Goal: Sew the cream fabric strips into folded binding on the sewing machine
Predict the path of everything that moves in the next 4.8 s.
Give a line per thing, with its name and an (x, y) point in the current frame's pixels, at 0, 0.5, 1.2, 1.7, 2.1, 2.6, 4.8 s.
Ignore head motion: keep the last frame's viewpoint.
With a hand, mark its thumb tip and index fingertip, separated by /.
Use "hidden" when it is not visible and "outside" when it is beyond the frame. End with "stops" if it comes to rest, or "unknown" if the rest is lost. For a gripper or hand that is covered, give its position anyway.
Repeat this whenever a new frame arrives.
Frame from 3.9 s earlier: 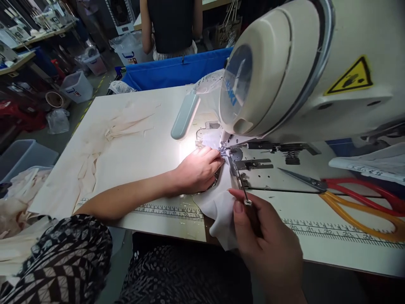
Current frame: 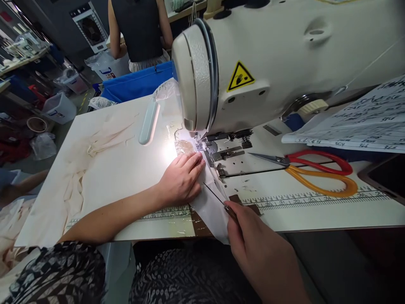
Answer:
wooden-handled awl: (227, 208) (222, 201) (213, 189) (211, 185) (228, 194) (240, 195) hidden
cream fabric piece: (212, 207) (211, 201) (204, 188) (198, 179) (204, 175) (188, 154) (177, 141)
left hand: (199, 180)/(204, 162) (202, 187)/(207, 169) (199, 179)/(203, 164) (193, 169)/(199, 162) (200, 181)/(204, 166) (203, 184)/(206, 168) (163, 178)/(167, 173)
right hand: (232, 216)/(224, 203) (229, 209)/(220, 197) (220, 195)/(212, 187) (214, 189)/(211, 182) (226, 197)/(222, 189) (235, 198)/(232, 192) unknown

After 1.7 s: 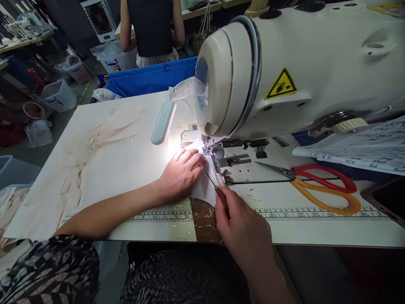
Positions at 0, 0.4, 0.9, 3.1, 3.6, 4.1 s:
wooden-handled awl: (218, 191) (234, 202) (247, 204) hidden hidden (147, 216)
cream fabric piece: (205, 184) (211, 180) (196, 157) (185, 142) stops
cream fabric piece: hidden hidden hidden hidden (59, 209) (41, 266)
left hand: (200, 172)/(205, 166) (206, 185)/(210, 171) (209, 189)/(212, 173) (168, 179)/(171, 174) (56, 175)/(59, 175) (46, 227)/(67, 227)
right hand: (222, 196)/(218, 188) (232, 205)/(228, 196) (242, 207)/(238, 200) unknown

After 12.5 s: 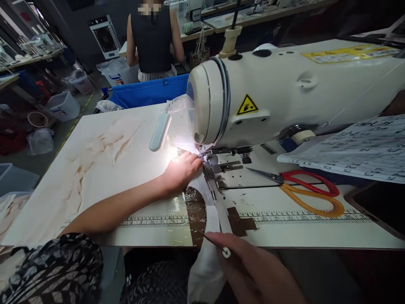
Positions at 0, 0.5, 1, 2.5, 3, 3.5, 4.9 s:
wooden-handled awl: (224, 251) (221, 189) (216, 183) hidden hidden hidden (222, 197)
cream fabric piece: (212, 224) (215, 206) (211, 204) (221, 227) (226, 239) (216, 249) (209, 215)
left hand: (196, 167)/(197, 168) (201, 166)/(200, 169) (200, 168)/(199, 166) (198, 182)/(204, 180) (196, 179)/(204, 172) (192, 180)/(203, 171) (196, 170)/(201, 169)
right hand: (224, 250)/(206, 232) (226, 192)/(220, 184) (221, 187)/(214, 180) unknown

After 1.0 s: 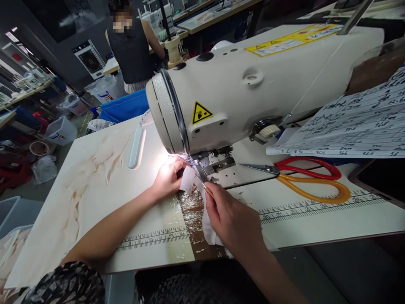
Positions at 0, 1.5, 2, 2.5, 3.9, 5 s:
wooden-handled awl: (206, 187) hidden hidden hidden (215, 202) (205, 213)
cream fabric piece: (206, 211) (221, 235) (227, 248) (217, 261) (205, 224) (194, 217)
left hand: (191, 174)/(190, 171) (190, 189)/(197, 185) (188, 186)/(196, 177) (184, 188)/(195, 176) (186, 177)/(192, 174) (191, 181)/(190, 182)

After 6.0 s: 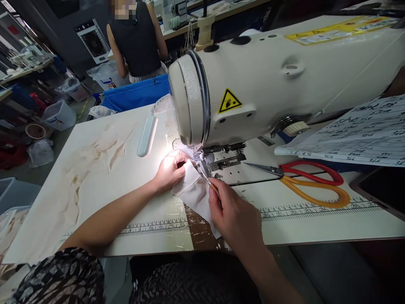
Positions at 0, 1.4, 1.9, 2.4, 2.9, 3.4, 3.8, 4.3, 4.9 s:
wooden-handled awl: (211, 185) (211, 180) (212, 182) (223, 216) (231, 229) (225, 220) (220, 213) (215, 208) (209, 197)
cream fabric piece: (195, 193) (197, 191) (197, 191) (206, 218) (210, 222) (209, 217) (209, 213) (204, 199) (196, 190)
left hand: (193, 163)/(192, 167) (197, 164)/(194, 163) (198, 162)/(190, 167) (191, 171)/(200, 171) (192, 184)/(204, 174) (199, 188)/(203, 172) (203, 196)/(204, 176) (200, 195)/(201, 179) (189, 177)/(195, 167)
right hand: (214, 188)/(210, 181) (218, 186)/(211, 179) (218, 187)/(211, 180) (228, 221)/(220, 211) (234, 238)/(225, 221) (230, 228)/(222, 215) (226, 220)/(217, 209) (219, 213)/(213, 203) (210, 203)/(208, 197)

